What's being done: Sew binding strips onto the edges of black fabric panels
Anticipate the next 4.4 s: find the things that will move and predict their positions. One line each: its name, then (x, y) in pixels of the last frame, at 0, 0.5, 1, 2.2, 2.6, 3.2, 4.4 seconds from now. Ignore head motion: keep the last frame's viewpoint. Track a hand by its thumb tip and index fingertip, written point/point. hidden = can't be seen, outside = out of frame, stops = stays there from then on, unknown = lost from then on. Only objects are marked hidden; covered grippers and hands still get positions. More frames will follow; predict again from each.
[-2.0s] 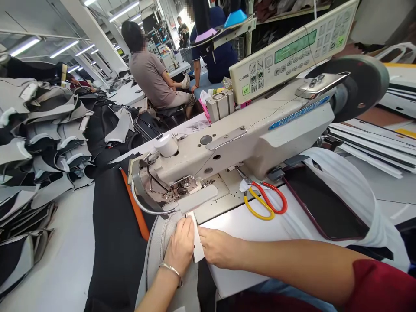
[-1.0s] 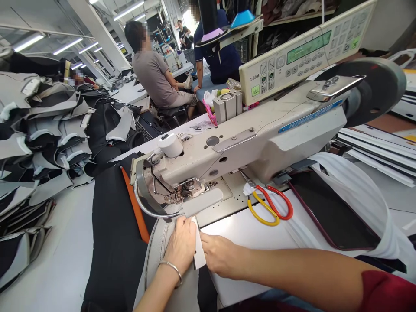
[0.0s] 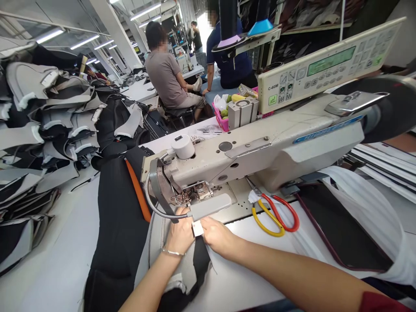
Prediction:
large black and gray sewn cover: (133, 238) (133, 239) (134, 240) (132, 228) (128, 223) (126, 211) (128, 192)
left hand: (192, 221)/(197, 219) (175, 280)/(188, 264) (196, 250)/(206, 240) (193, 228)/(197, 230) (188, 226)/(194, 228) (187, 216)/(193, 215) (187, 214)/(193, 217)
right hand: (197, 231)/(196, 233) (207, 265)/(210, 266) (207, 277)/(213, 279) (202, 253)/(206, 258) unknown

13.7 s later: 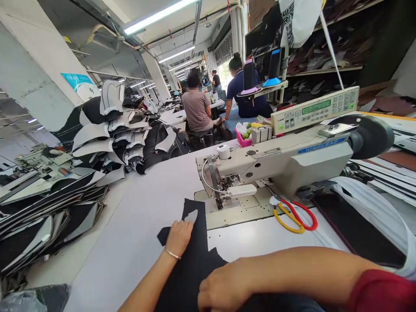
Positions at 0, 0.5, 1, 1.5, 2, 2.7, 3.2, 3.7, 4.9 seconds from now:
small gray fabric patch: (190, 218) (190, 215) (208, 210) (210, 210) (213, 208) (217, 210) hidden hidden hidden
black fabric panel with gray backing: (193, 264) (191, 236) (208, 244) (213, 245) (218, 250) (228, 250) (231, 247) (220, 240) (202, 227)
left hand: (184, 225)/(189, 222) (189, 226)/(195, 223) (206, 218)/(211, 218) (209, 217)/(215, 216) (212, 216)/(218, 216) (219, 215)/(223, 212) (221, 215)/(224, 218) (218, 211)/(222, 212) (217, 208)/(220, 213)
right hand: (209, 307)/(206, 304) (212, 259)/(200, 262) (221, 260)/(210, 264) (221, 260)/(210, 260) (226, 257)/(214, 257) (232, 254)/(224, 256) (229, 231)/(226, 239) unknown

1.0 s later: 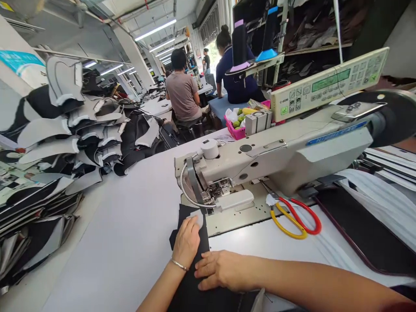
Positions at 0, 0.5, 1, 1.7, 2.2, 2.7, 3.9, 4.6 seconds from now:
small gray fabric patch: (196, 219) (199, 218) (202, 215) (207, 217) hidden hidden hidden hidden
black fabric panel with gray backing: (197, 264) (203, 265) (209, 270) (220, 270) (225, 265) (212, 256) (188, 243) (177, 220)
left hand: (194, 229)/(201, 228) (197, 228)/(204, 225) (201, 226)/(208, 224) (209, 225)/(214, 219) (211, 223)/(215, 225) (208, 219)/(213, 218) (207, 215)/(210, 220) (204, 213)/(209, 214)
right hand: (213, 286)/(199, 292) (213, 285)/(200, 286) (219, 281)/(205, 282) (226, 275)/(216, 279) (221, 246)/(218, 256) unknown

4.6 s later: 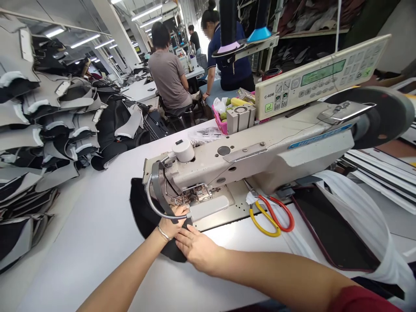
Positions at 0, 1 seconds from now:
black fabric panel with gray backing: (155, 221) (156, 212)
right hand: (183, 252)/(175, 242) (170, 243)/(163, 230)

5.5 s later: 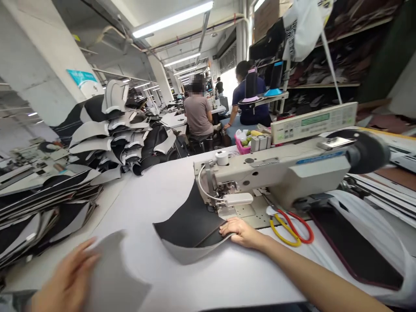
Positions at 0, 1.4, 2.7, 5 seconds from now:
black fabric panel with gray backing: (192, 225) (191, 224) (193, 220) (187, 195)
curved gray fabric piece: (114, 277) (196, 233) (201, 228) (189, 216)
left hand: (145, 226)/(143, 220) (213, 230)/(213, 221) (220, 222)/(224, 219) (218, 219)/(220, 219)
right hand: (233, 237)/(222, 239) (232, 241)/(223, 241) (233, 235)/(226, 235) (215, 240)/(212, 239)

